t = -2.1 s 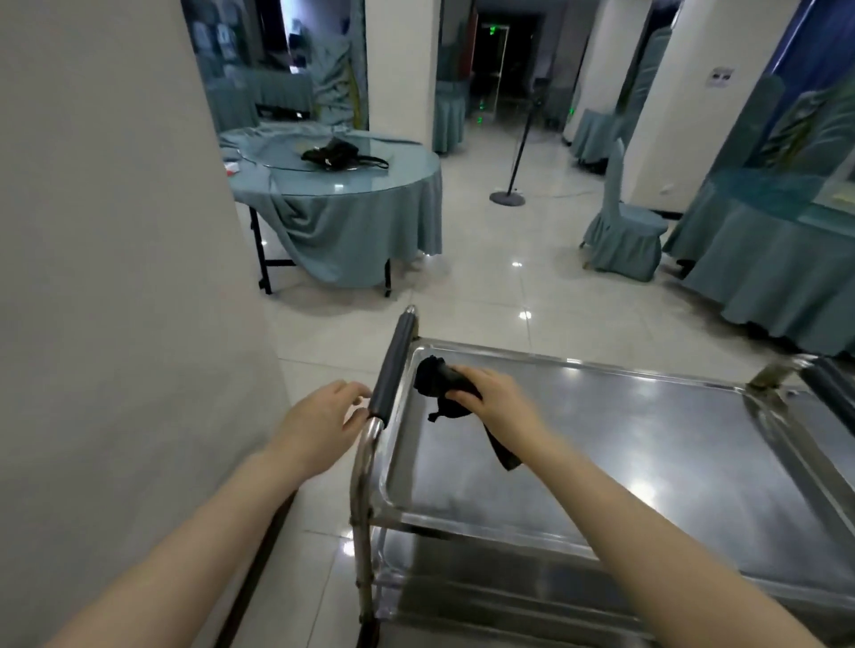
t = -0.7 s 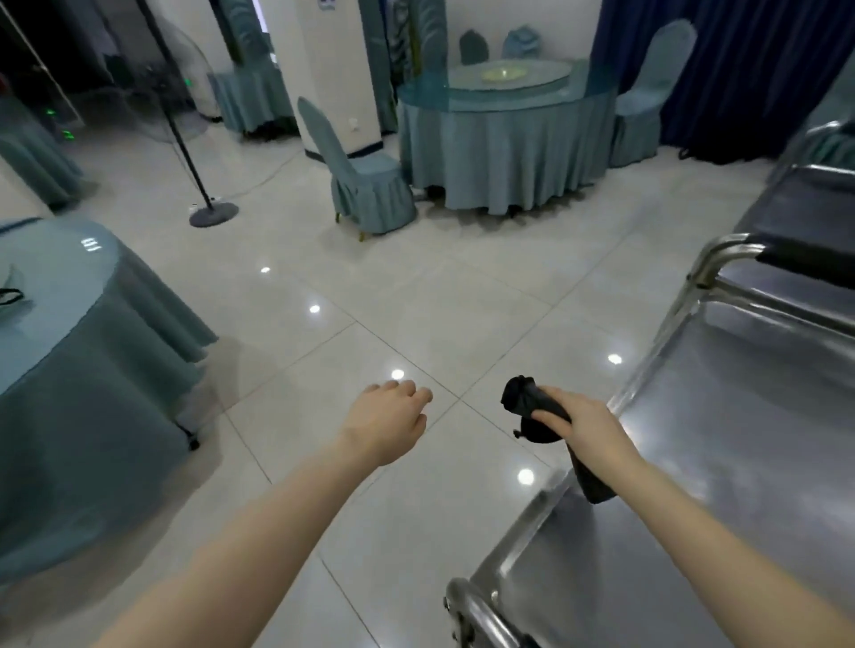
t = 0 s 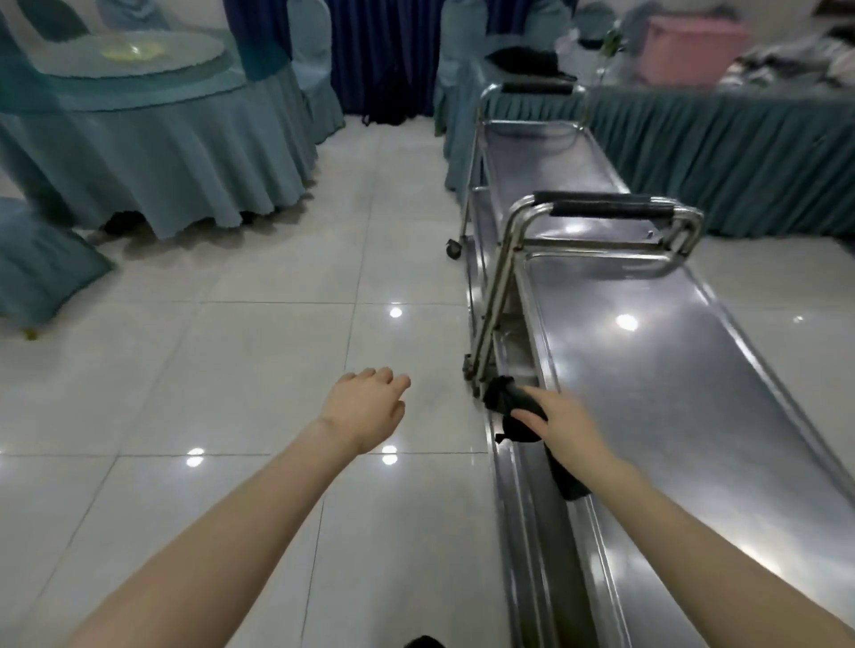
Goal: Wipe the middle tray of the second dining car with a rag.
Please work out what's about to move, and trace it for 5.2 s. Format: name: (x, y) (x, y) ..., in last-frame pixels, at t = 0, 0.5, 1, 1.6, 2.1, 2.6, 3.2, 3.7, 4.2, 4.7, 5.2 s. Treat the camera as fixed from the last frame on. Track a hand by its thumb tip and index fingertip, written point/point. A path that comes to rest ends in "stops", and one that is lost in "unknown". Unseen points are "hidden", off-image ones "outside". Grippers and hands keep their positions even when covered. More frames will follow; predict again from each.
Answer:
dark rag: (521, 417) (499, 354) (506, 329) (508, 381) (518, 394) (579, 401) (573, 382) (551, 368) (519, 350) (511, 348) (580, 390)
left hand: (400, 393)/(404, 375) (444, 306)/(451, 303) (476, 280)/(486, 281) (476, 327)/(489, 328) (494, 353)/(503, 354) (492, 352)/(504, 350) (486, 347)/(498, 348) (485, 338)/(493, 342) (488, 333)/(499, 330) (491, 327)/(501, 325) (498, 358)/(506, 364)
right hand: (514, 412)/(512, 393) (495, 346)/(503, 337) (504, 324)/(524, 324) (503, 378)/(523, 379) (506, 383)/(521, 384) (570, 379)/(588, 382) (563, 362)/(581, 363) (542, 351)/(557, 349) (509, 343)/(519, 335) (496, 343)/(507, 334) (570, 371)/(586, 372)

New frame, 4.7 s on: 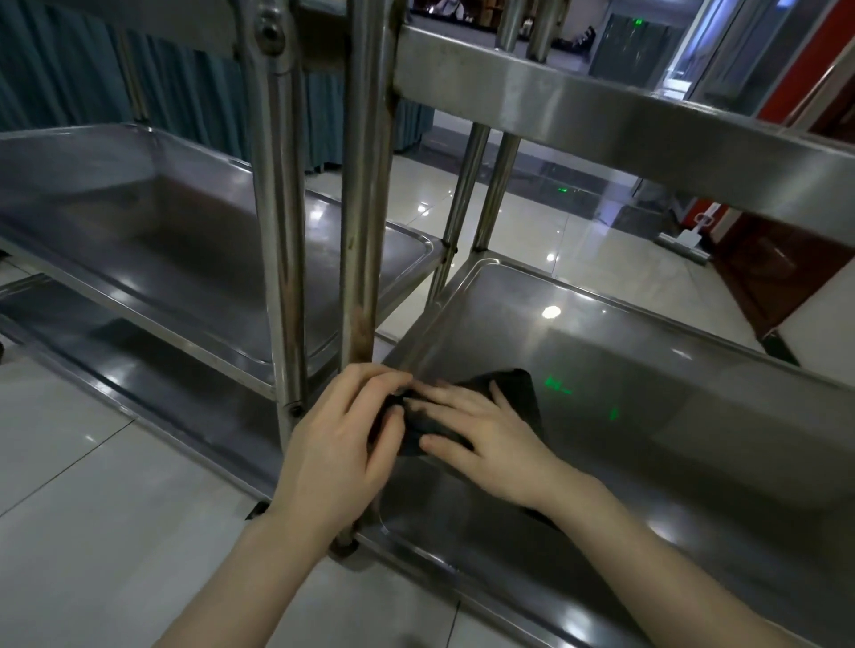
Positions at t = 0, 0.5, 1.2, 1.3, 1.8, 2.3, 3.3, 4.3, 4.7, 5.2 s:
dark rag: (465, 412) (587, 368) (668, 409) (692, 480) (773, 447) (810, 487) (834, 528) outside outside outside
left hand: (399, 407)/(407, 381) (484, 465)/(486, 457) (581, 445)/(582, 408) (591, 451)/(584, 407) (701, 503)/(695, 459) (700, 509)/(702, 476) (760, 535)/(707, 472) outside outside outside
right hand: (426, 436)/(407, 390) (546, 354)/(549, 336) (631, 395)/(628, 372) (654, 474)/(637, 431) (728, 426)/(724, 404) (764, 467)/(750, 434) (796, 513)/(774, 472) outside outside outside

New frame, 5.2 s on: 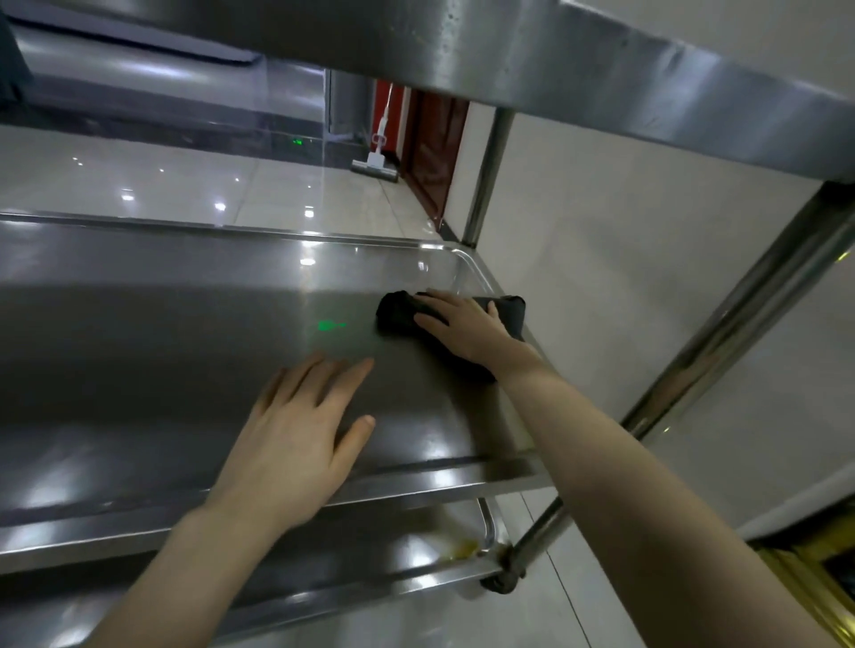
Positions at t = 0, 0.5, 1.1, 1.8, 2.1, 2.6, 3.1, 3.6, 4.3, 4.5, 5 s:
dark rag: (449, 318) (496, 383) (517, 387) (494, 327) (323, 325) (437, 328) (210, 329) (100, 303) outside outside outside
left hand: (365, 418)/(361, 366) (416, 405)/(403, 364) (399, 409)/(387, 392) (262, 414)/(250, 394) (225, 411)/(216, 407) outside outside outside outside outside outside
right hand: (417, 314)/(414, 296) (465, 382)/(456, 349) (482, 380)/(479, 348) (459, 321)/(457, 302) (283, 331)/(286, 304) (392, 325)/(399, 303) (149, 338)/(161, 305) (25, 308)/(49, 283) outside outside outside

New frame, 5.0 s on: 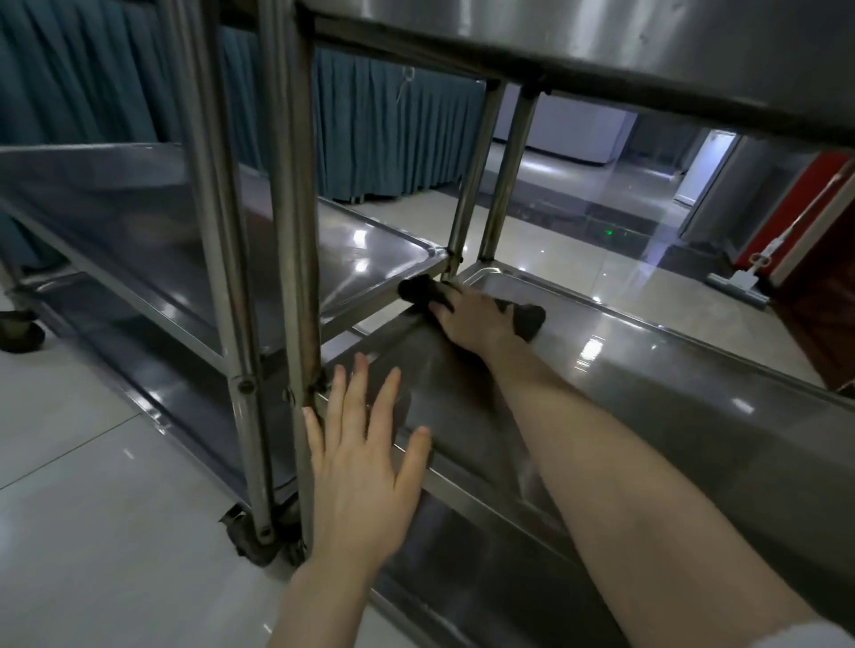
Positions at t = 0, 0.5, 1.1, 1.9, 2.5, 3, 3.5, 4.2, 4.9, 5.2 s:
dark rag: (472, 307) (439, 312) (644, 423) (474, 446) (587, 556) (731, 636) outside outside outside outside
left hand: (418, 423)/(390, 364) (362, 450)/(333, 385) (413, 458)/(383, 390) (343, 449)/(336, 389) (409, 442)/(415, 411) (496, 494)/(478, 438) (599, 577)/(571, 500) outside/(666, 589) outside outside
right hand: (432, 302)/(435, 284) (401, 309)/(404, 292) (593, 404)/(597, 378) (423, 460)/(409, 409) (553, 619)/(512, 546) outside/(663, 560) outside/(703, 616) outside outside outside

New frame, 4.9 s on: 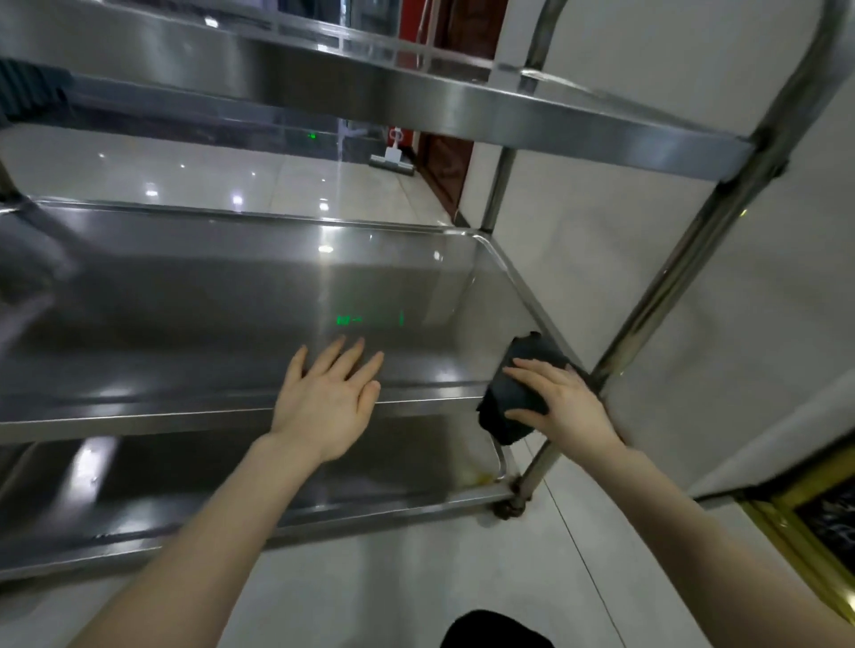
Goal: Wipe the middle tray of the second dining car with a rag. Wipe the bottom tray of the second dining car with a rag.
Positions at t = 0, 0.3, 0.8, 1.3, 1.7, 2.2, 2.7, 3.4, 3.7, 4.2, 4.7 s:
dark rag: (526, 387) (434, 390) (524, 361) (506, 345) (467, 300) (443, 420) (355, 504) (301, 510) (313, 430) (275, 433) (224, 475)
left hand: (371, 377)/(378, 346) (364, 372)/(374, 329) (390, 366)/(401, 333) (389, 368)/(392, 327) (394, 367)/(392, 338) (343, 485)/(359, 460) (241, 537)/(260, 504) (220, 553)/(226, 538) (211, 554)/(223, 534) (178, 562)/(199, 535) (108, 588)/(127, 550)
right hand: (509, 411)/(509, 366) (404, 422)/(399, 375) (505, 347)/(514, 326) (479, 339)/(484, 313) (449, 289)/(452, 277) (436, 414)/(440, 382) (350, 495)/(350, 465) (277, 513)/(275, 482) (292, 425)/(301, 404) (248, 436)/(261, 408) (195, 486)/(199, 452)

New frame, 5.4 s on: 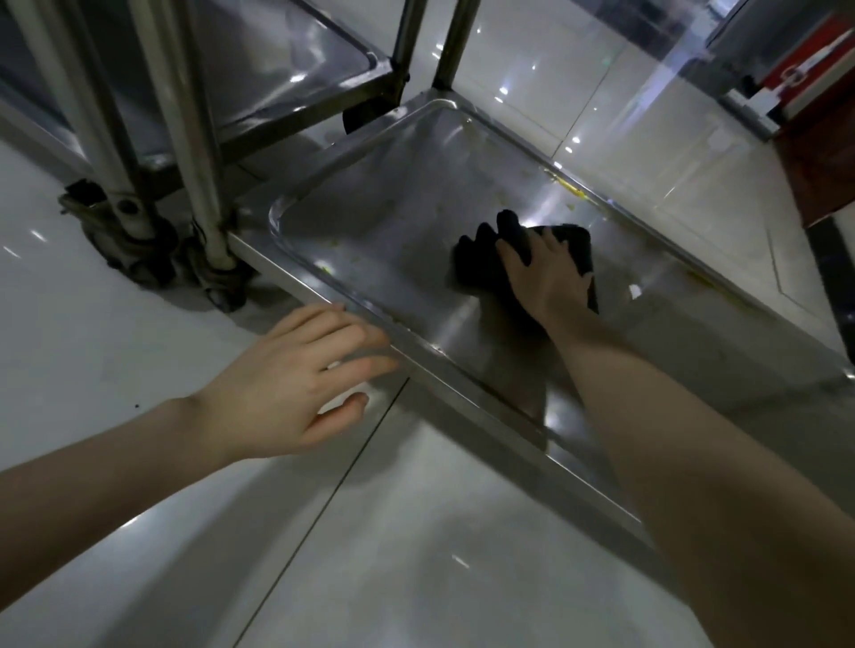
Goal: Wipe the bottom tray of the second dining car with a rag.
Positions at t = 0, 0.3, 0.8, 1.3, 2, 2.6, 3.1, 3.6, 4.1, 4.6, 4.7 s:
dark rag: (524, 265) (462, 330) (436, 276) (417, 220) (313, 247) (320, 223) (336, 227) (449, 236) (540, 247) (608, 339) (619, 303)
left hand: (365, 387)/(387, 359) (305, 343)/(323, 312) (275, 311)/(291, 275) (254, 278)/(270, 248) (252, 255)/(256, 200) (246, 266)/(249, 225) (260, 268)/(265, 227) (356, 243)/(349, 203) (465, 295)/(469, 250) (540, 355)/(540, 310) (554, 362)/(549, 313)
right hand: (500, 242)/(514, 233) (427, 335)/(432, 285) (398, 270)/(409, 233) (379, 207)/(397, 183) (275, 255)/(277, 205) (289, 244)/(274, 191) (297, 240)/(292, 189) (417, 222)/(432, 198) (521, 228)/(538, 222) (589, 318)/(607, 295) (600, 282)/(620, 273)

